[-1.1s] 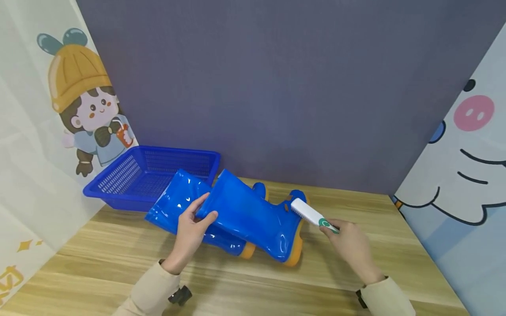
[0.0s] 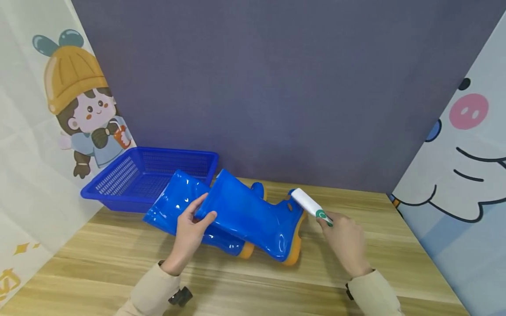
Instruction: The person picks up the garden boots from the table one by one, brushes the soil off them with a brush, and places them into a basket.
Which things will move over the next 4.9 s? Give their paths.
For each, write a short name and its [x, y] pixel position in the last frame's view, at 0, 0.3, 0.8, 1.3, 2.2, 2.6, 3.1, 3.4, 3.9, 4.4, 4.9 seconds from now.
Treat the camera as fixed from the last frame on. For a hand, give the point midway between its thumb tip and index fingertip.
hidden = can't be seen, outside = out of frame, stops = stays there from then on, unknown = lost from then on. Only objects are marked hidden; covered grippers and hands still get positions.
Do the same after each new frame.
blue rubber boot with orange sole: [254, 219] [254, 220] [254, 221] [254, 220] [255, 220] [255, 220] [277, 211] [288, 201] [303, 173] [308, 203] [292, 216]
white brush with green handle: [311, 205] [296, 208] [318, 206] [314, 208] [316, 209] [328, 208] [344, 210] [355, 213] [370, 213] [374, 214] [368, 213]
left hand: [213, 204] [213, 204] [213, 204] [212, 203] [213, 203] [216, 201] [250, 181] [274, 156] [300, 121] [300, 142] [277, 166]
right hand: [324, 219] [310, 220] [330, 219] [327, 221] [329, 221] [341, 222] [357, 225] [369, 228] [384, 229] [389, 230] [382, 231]

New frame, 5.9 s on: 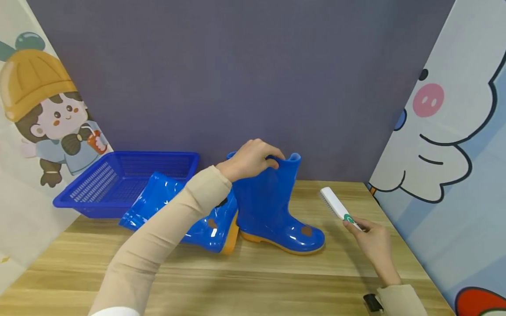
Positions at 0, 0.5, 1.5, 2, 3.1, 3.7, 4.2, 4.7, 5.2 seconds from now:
blue rubber boot with orange sole: [266, 206] [271, 207] [262, 206] [260, 199] stops
white brush with green handle: [338, 207] [340, 208] [327, 210] [327, 210] [307, 224] [286, 226] [281, 229] [283, 234] [291, 226]
left hand: [284, 162] [291, 158] [276, 161] [275, 149] [256, 155] stops
right hand: [351, 221] [352, 222] [339, 223] [339, 223] [321, 237] [301, 238] [296, 240] [300, 247] [305, 240]

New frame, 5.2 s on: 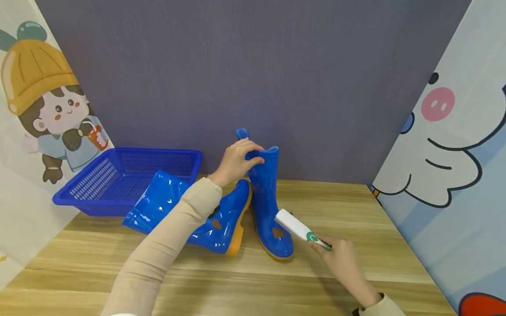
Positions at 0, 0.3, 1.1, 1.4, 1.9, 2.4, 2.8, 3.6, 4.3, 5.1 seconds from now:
white brush with green handle: [299, 228] [289, 227] [295, 232] [291, 228] [293, 236] [297, 243] [300, 246] [295, 239] [303, 236] [306, 246]
right hand: [313, 243] [306, 239] [312, 246] [307, 241] [310, 249] [314, 256] [317, 260] [310, 251] [320, 252] [324, 257]

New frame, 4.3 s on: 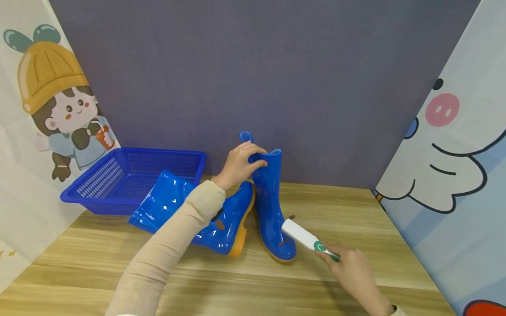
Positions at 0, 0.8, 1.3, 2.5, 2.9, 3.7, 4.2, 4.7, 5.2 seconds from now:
blue rubber boot with orange sole: [269, 203] [268, 203] [268, 202] [269, 202] [270, 203] [272, 206] [270, 204] [265, 204] [269, 213]
white brush with green handle: [306, 238] [309, 248] [296, 247] [302, 243] [320, 242] [322, 240] stops
left hand: [269, 157] [269, 157] [269, 157] [269, 157] [270, 158] [285, 162] [276, 158] [267, 162] [271, 169]
right hand: [323, 254] [327, 260] [316, 260] [320, 256] [336, 257] [338, 254] stops

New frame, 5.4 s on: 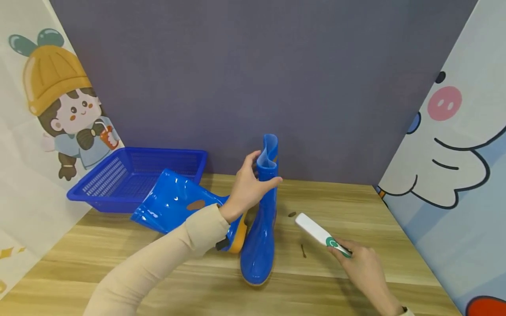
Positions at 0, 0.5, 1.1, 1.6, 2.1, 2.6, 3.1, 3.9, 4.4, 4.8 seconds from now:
blue rubber boot with orange sole: [266, 212] [268, 209] [266, 210] [266, 211] [263, 207] [258, 205] stops
white brush with green handle: [319, 233] [320, 232] [316, 230] [315, 229] [314, 221] [292, 188] [269, 165] [261, 173] [265, 176] [270, 173]
left hand: [272, 165] [266, 162] [275, 163] [276, 163] [259, 164] [238, 169] [237, 170] [234, 171] stops
right hand: [335, 247] [336, 245] [331, 244] [331, 243] [328, 236] [303, 205] [277, 180] [271, 188] [276, 191] [280, 189]

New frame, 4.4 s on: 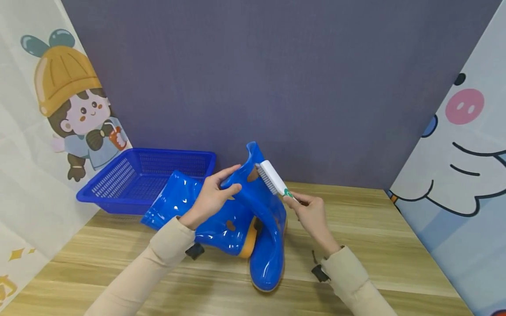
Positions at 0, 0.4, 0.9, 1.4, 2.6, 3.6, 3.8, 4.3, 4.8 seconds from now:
right hand: [288, 195] [292, 193] [286, 196] [288, 202] [286, 193] [291, 205] [292, 203] [293, 197] [286, 198]

